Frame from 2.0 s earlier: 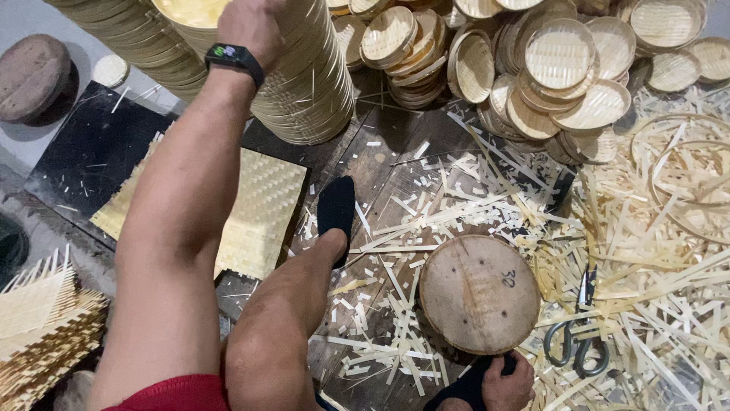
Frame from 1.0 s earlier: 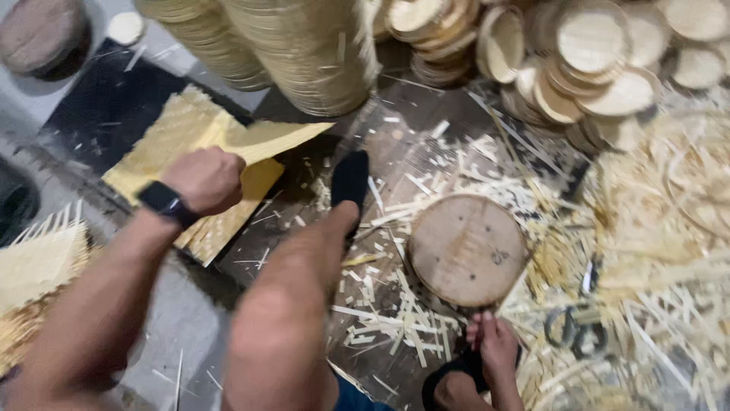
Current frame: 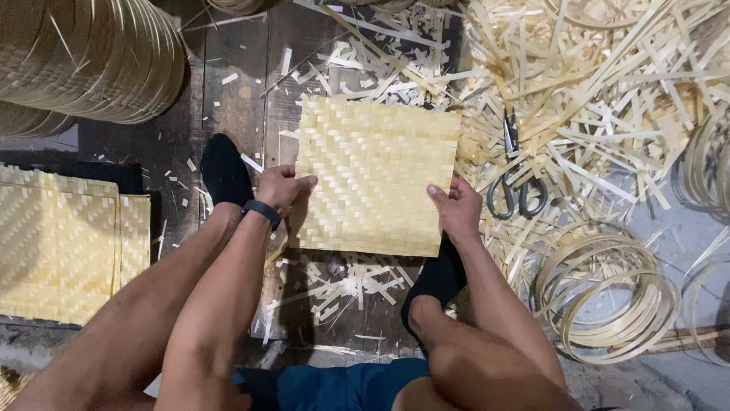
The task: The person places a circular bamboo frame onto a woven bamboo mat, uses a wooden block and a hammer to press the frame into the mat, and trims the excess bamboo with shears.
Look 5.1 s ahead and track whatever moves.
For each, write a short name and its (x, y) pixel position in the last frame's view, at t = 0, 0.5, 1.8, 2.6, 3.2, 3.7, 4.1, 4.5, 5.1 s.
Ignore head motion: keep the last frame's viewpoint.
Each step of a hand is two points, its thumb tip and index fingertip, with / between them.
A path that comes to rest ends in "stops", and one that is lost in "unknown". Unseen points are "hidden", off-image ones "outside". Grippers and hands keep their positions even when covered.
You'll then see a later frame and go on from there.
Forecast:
circular bamboo frame: hidden hidden (676, 204) (431, 115) (400, 146) (384, 176) stops
left hand: (314, 179)/(306, 179) (357, 223)/(384, 188) (410, 178)/(405, 137) (322, 110)/(332, 132) (308, 127)/(318, 139) (323, 174)/(317, 164) (323, 169)/(316, 163) (325, 176)/(318, 169) (326, 172)/(319, 169)
right hand: (430, 189)/(436, 182) (434, 182)/(440, 175) (677, 282)/(670, 275) (566, 115)/(525, 135) (499, 150)/(485, 150) (444, 180)/(448, 172) (444, 181)/(450, 178) (444, 185)/(449, 181) (445, 176)/(451, 174)

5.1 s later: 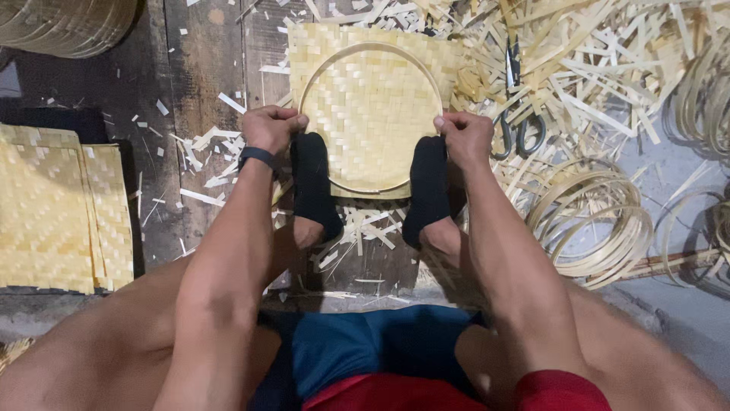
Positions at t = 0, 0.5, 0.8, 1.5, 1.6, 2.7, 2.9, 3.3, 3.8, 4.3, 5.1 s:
woven bamboo mat: (371, 112) (368, 97) (370, 107) (367, 104) (369, 105) (360, 124) (360, 102) (361, 107) (363, 111) (351, 129) (392, 106)
circular bamboo frame: (371, 118) (371, 110) (372, 118) (367, 111) (369, 110) (360, 127) (360, 106) (361, 110) (363, 111) (351, 129) (390, 110)
left hand: (305, 118)/(296, 114) (366, 43)/(364, 31) (364, 40)/(364, 36) (370, 29)/(358, 51) (369, 32)/(357, 57) (323, 54)/(314, 82) (327, 73)/(318, 40) (340, 156)/(353, 113) (321, 140)/(293, 94) (291, 95)/(278, 98) (359, 100)/(379, 82)
right hand: (439, 117)/(444, 115) (328, 186)/(332, 139) (333, 186)/(333, 145) (384, 38)/(380, 33) (385, 39)/(382, 38) (412, 61)/(409, 81) (379, 109)/(397, 64) (385, 155)/(360, 126) (489, 135)/(500, 107) (412, 131)/(420, 127) (475, 134)/(474, 137)

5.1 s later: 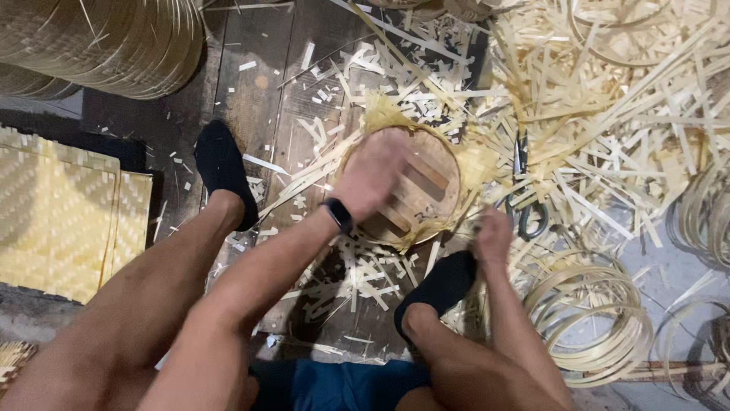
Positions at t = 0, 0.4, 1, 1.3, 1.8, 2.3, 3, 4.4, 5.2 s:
round wooden mold block: (405, 186) (395, 165) (393, 168) (383, 161) (382, 160) (382, 165) (388, 161) (386, 178) (387, 185)
woven bamboo mat: (405, 183) (397, 165) (396, 166) (386, 166) (385, 166) (386, 171) (387, 167) (384, 178) (383, 183)
circular bamboo frame: (403, 186) (396, 170) (393, 169) (383, 162) (382, 161) (383, 166) (387, 162) (386, 178) (387, 185)
metal shears: (521, 198) (511, 184) (499, 223) (494, 228) (486, 230) (455, 200) (454, 156) (451, 154) (453, 163)
left hand: (375, 173)/(396, 160) (418, 199)/(442, 180) (430, 158)/(380, 131) (421, 181)/(366, 128) (418, 187)/(373, 122) (414, 184)/(368, 125) (414, 191)/(375, 122) (422, 208)/(397, 141) (405, 229)/(415, 162)
right hand: (484, 212)/(483, 214) (498, 213)/(522, 205) (481, 230)/(487, 239) (476, 232)/(486, 244) (465, 240)/(477, 246) (452, 214)/(461, 221) (456, 175)/(474, 173) (470, 164)/(472, 156) (464, 180)/(479, 162)

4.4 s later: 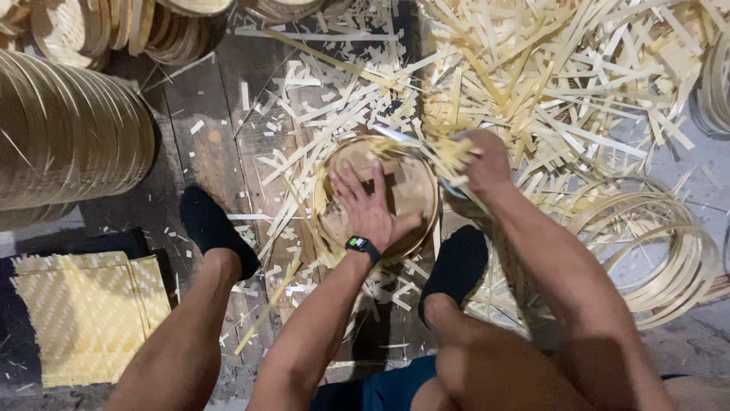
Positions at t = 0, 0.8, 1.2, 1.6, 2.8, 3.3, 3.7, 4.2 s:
metal shears: (431, 156) (437, 164) (438, 163) (452, 158) (434, 162) (437, 166) (438, 166) (433, 160)
left hand: (423, 218)/(375, 160) (411, 244)/(400, 174) (411, 189)/(356, 174) (418, 205)/(367, 167) (393, 230)/(394, 183) (384, 234)/(403, 196) (388, 229)/(403, 209) (383, 242)/(393, 231)
right hand: (461, 157)/(462, 147) (462, 174)/(472, 151) (461, 180)/(478, 168) (472, 173)/(482, 158) (453, 161)/(465, 158) (457, 159)/(470, 160) (455, 156)/(456, 144) (456, 164)/(464, 153)

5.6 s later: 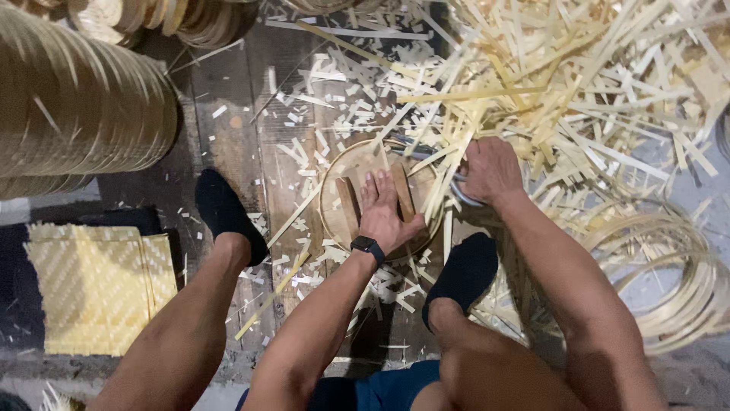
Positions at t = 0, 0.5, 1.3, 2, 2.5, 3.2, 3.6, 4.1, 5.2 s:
round wooden mold block: (380, 199) (376, 214) (381, 205) (376, 204) (383, 207) (386, 207) (382, 211) (391, 198) (455, 241)
woven bamboo mat: (380, 199) (376, 214) (381, 205) (376, 204) (383, 207) (385, 207) (382, 211) (391, 198) (335, 161)
circular bamboo frame: (380, 199) (376, 214) (381, 205) (376, 204) (383, 207) (385, 207) (382, 211) (391, 198) (335, 161)
metal shears: (443, 163) (560, 179) (568, 115) (513, 176) stops
left hand: (418, 216)/(384, 172) (388, 177)/(373, 167) (393, 149)/(381, 138) (490, 127)/(493, 97) (404, 150)/(396, 146) (335, 182)/(328, 181) (332, 187)/(329, 187) (353, 230)/(356, 231) (266, 128)/(277, 133)
right hand: (466, 173)/(480, 165) (548, 192)/(559, 196) (571, 127)/(580, 140) (497, 204)/(510, 194) (438, 204)/(441, 205) (442, 220)/(445, 223) (444, 221)/(444, 222) (440, 227)/(439, 234) (495, 263)/(479, 218)

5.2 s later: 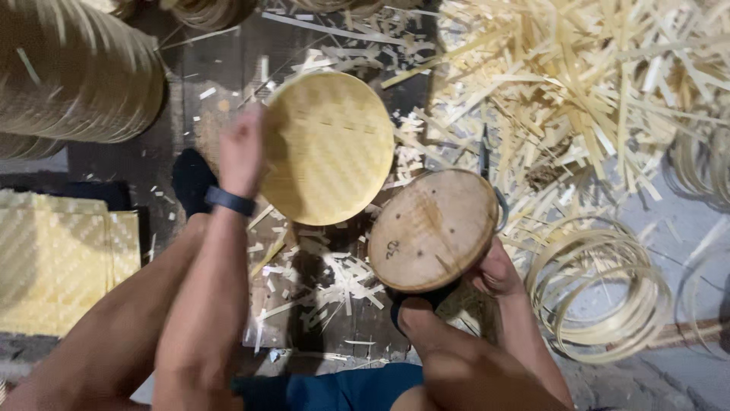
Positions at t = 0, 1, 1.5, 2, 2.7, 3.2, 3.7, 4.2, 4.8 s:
round wooden mold block: (433, 231) (384, 200) (364, 188) stops
woven bamboo mat: (325, 148) (371, 172) (365, 163) (52, 19) outside hidden hidden hidden hidden
circular bamboo frame: (325, 148) (371, 172) (365, 163) (52, 19) outside hidden hidden hidden hidden
stack of woven bamboo mats: (63, 263) (63, 263) (63, 263) (63, 263) (63, 263) (63, 263) (51, 288) (101, 273) (104, 274)
left hand: (259, 109)/(269, 116) (353, 143)/(343, 130) (359, 243)/(376, 218) (64, 133)/(75, 103) outside (5, 224)/outside (114, 300)/(102, 305) (162, 297)/(153, 299) (147, 297)/(139, 295)
right hand: (467, 255)/(455, 214) (444, 228)/(436, 221) (433, 228)/(428, 223) (434, 229)/(428, 225) (431, 225)/(427, 224) (431, 222)/(427, 222) (429, 223)/(429, 220) (427, 222)/(427, 213) (426, 225)/(430, 223)

